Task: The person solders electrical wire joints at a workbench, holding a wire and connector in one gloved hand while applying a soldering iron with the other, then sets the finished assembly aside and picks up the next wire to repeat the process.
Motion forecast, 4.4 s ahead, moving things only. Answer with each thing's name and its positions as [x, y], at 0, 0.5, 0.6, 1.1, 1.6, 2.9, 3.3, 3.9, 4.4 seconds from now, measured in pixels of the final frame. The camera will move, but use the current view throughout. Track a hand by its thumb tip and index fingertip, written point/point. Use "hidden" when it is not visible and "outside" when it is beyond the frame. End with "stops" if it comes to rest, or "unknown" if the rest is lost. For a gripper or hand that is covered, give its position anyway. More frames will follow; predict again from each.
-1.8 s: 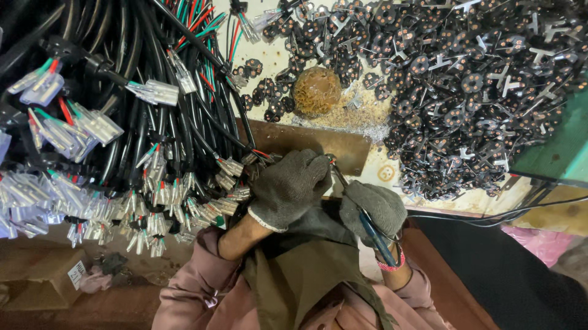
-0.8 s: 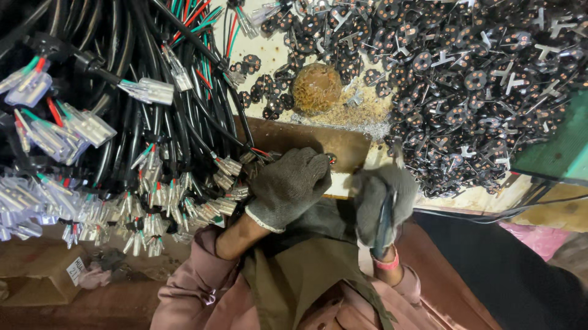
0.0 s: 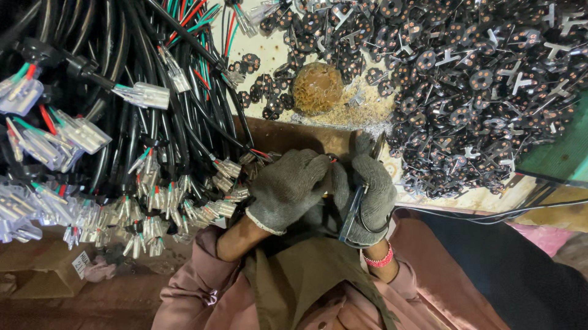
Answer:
blue-handled soldering iron: [359, 194] [385, 189] [381, 217] [379, 212] [376, 211] [422, 230] [379, 131] [362, 184] [346, 194]
black cable with round connector: [331, 159] [331, 159] [331, 159] [330, 159] [332, 159] [323, 160] stops
left hand: [328, 185]/[326, 161] [324, 177]/[329, 160] [324, 176]/[329, 161] [323, 182]/[331, 163] [328, 169]/[330, 160] [317, 169]/[322, 158] [315, 165]/[317, 158] [313, 160]/[308, 163] [313, 162]/[309, 165]
right hand: [337, 169]/[358, 162] [353, 173]/[367, 166] [357, 183]/[362, 180] [358, 192]/[363, 182] [356, 190]/[363, 179] [402, 194]/[388, 198] [374, 96]/[384, 82] [343, 156]/[360, 142] [350, 171]/[345, 148]

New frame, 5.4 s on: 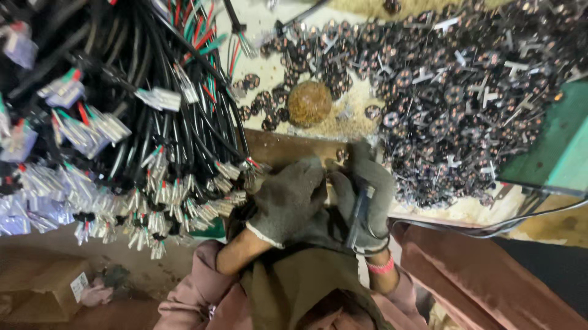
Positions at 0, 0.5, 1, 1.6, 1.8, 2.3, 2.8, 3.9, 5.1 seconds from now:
blue-handled soldering iron: [362, 204] [396, 221] [397, 209] [393, 206] [405, 220] [379, 230] [374, 221] [386, 211] [381, 204]
round black contact disc: [342, 154] [342, 154] [342, 154] [342, 154] [342, 154] [342, 154] [342, 154] [342, 154] [327, 165]
black cable with colored wires: hidden hidden hidden hidden [328, 211] [314, 185] [321, 191] [332, 192] [323, 167]
left hand: [326, 196]/[324, 168] [318, 211]/[319, 185] [306, 174]/[320, 163] [198, 158]/[189, 137] [273, 255]/[276, 218] [304, 196]/[302, 191] [308, 198]/[308, 182] [327, 202]/[328, 197] [320, 175]/[315, 172]
right hand: [337, 177]/[357, 170] [365, 182]/[376, 183] [372, 174]/[368, 178] [383, 174]/[375, 171] [389, 183]/[384, 171] [350, 193]/[361, 180] [332, 199]/[368, 183] [343, 193]/[376, 174] [344, 186]/[361, 177]

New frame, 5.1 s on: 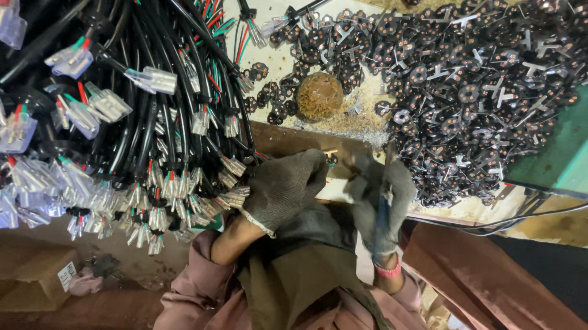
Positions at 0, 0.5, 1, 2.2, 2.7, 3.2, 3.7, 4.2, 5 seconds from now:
blue-handled soldering iron: [385, 202] [362, 219] [360, 221] [354, 221] [360, 218] [360, 221] [410, 232] [382, 201] [376, 215]
black cable with colored wires: [327, 162] [327, 163] hidden hidden hidden hidden hidden hidden [334, 186]
right hand: [347, 182]/[365, 174] [346, 200]/[354, 191] [344, 205]/[352, 193] [335, 201]/[345, 189] [340, 198]/[349, 189] [341, 203]/[350, 191] [379, 199]/[381, 189] [364, 172]/[366, 165] [334, 194]/[361, 180]

